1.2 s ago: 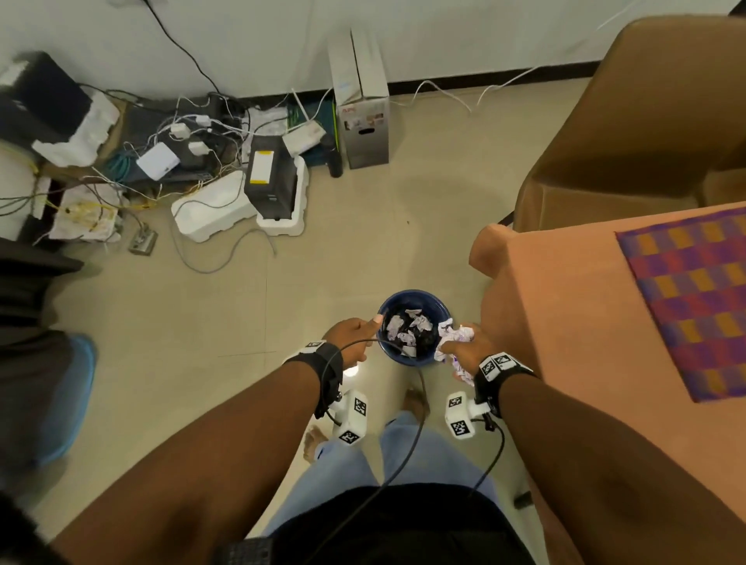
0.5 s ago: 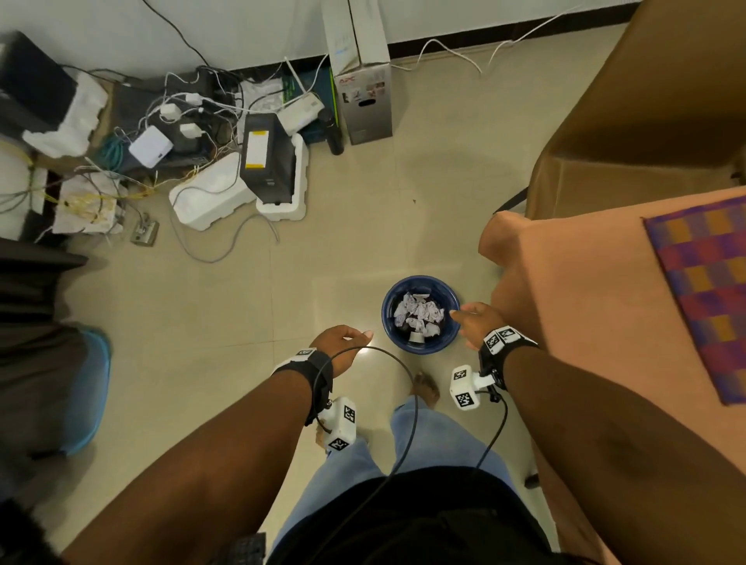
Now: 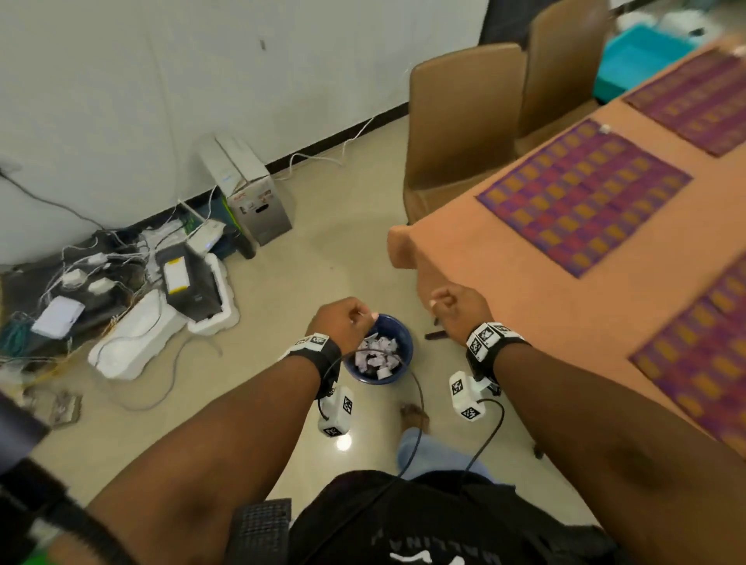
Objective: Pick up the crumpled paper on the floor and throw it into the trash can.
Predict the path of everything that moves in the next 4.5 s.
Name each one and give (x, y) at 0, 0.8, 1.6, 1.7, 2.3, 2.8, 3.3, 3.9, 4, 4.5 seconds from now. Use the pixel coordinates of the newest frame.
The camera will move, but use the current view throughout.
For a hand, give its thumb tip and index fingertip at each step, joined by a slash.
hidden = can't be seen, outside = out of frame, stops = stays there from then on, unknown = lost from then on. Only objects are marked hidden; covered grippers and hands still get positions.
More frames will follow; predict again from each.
left hand: (374, 317)/(366, 323) outside outside outside outside outside outside outside outside outside
right hand: (434, 303)/(429, 300) outside outside outside outside outside outside outside outside outside

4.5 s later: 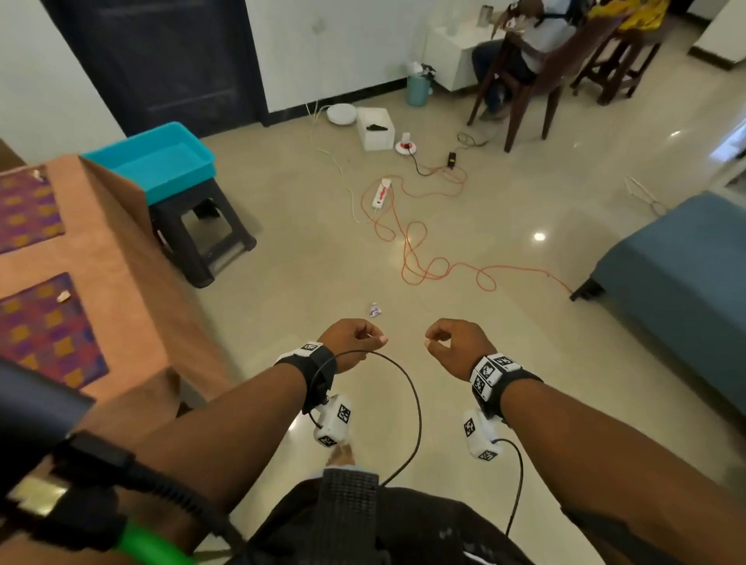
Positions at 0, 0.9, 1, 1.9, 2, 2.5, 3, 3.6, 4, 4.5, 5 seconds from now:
crumpled white paper ball: (374, 310) (374, 310) (374, 310) (366, 277) (353, 256) (273, 297) outside outside hidden hidden hidden
left hand: (385, 338)/(378, 343) (374, 270)/(370, 274) (370, 286)/(367, 291) (351, 275)/(348, 282) (345, 254)/(342, 263) (311, 317)/(307, 332) outside outside unknown
right hand: (428, 342)/(428, 339) (398, 271)/(397, 272) (390, 287)/(391, 289) (367, 277)/(370, 275) (356, 254)/(359, 247) (290, 286)/(276, 287) outside unknown

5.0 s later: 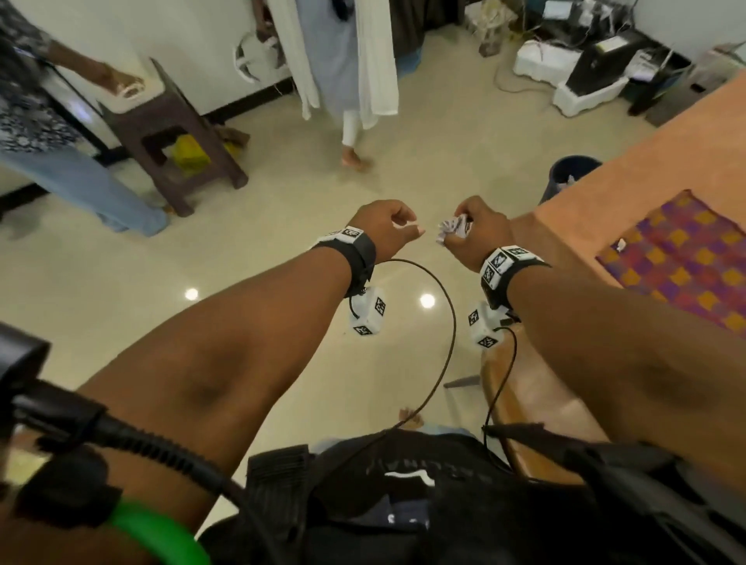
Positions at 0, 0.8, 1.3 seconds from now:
crumpled white paper ball: (452, 228) (517, 115) (604, 96)
left hand: (422, 226)/(414, 221) (504, 72)/(502, 74) (582, 52)/(574, 56)
right hand: (444, 234)/(460, 217) (519, 102)/(532, 95) (609, 83)/(618, 87)

